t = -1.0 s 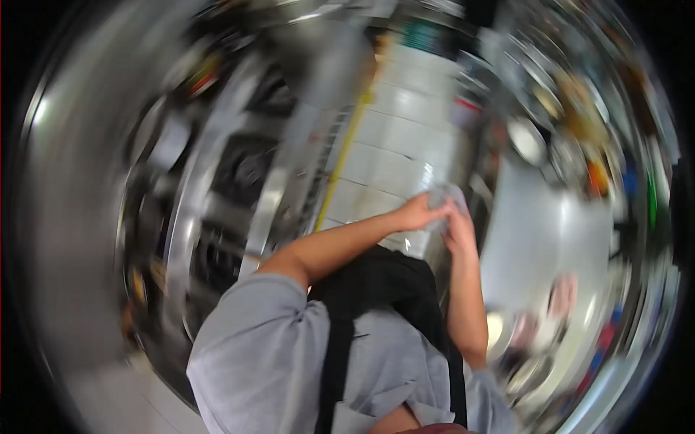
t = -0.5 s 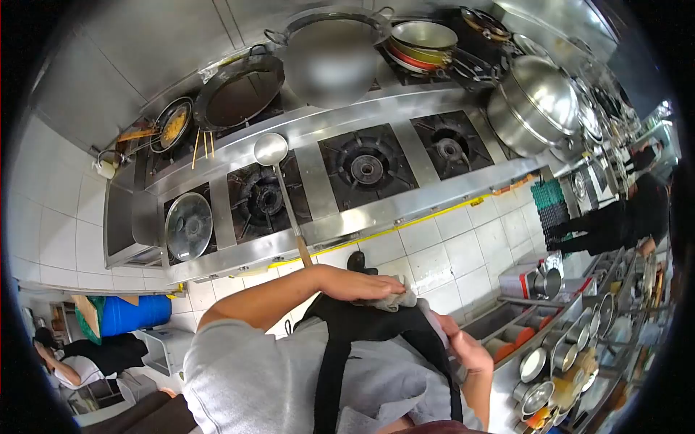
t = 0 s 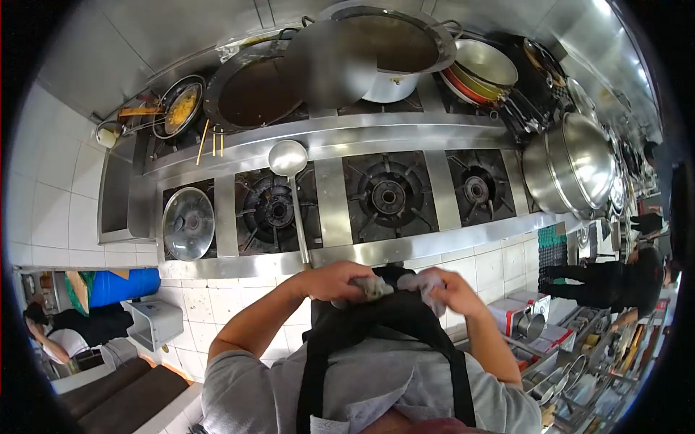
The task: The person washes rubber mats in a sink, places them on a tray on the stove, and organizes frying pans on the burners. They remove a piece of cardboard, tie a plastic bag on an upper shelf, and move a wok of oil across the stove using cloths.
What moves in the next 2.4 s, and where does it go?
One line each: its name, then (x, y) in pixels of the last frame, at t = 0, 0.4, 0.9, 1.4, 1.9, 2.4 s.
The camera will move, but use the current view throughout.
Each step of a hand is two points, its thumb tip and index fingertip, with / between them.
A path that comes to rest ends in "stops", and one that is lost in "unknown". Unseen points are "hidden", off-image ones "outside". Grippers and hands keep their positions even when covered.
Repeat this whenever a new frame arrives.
large steel wok of oil: (380, 41) (380, 41) (380, 44) (385, 38) (410, 68) (448, 169)
grey-white cloth: (371, 288) (307, 73) (307, 26) (309, 20) (321, 34) (377, 115)
pale lilac cloth: (426, 289) (503, 70) (454, 26) (463, 16) (500, 54) (536, 172)
left hand: (364, 299)/(375, 288) (305, 69)/(306, 70) (309, 14)/(309, 22) (312, 9)/(308, 15) (327, 19)/(324, 25) (380, 110)/(382, 114)
right hand: (431, 294)/(423, 281) (507, 63)/(500, 59) (451, 21)/(449, 25) (464, 11)/(457, 11) (505, 47)/(497, 46) (541, 168)/(536, 160)

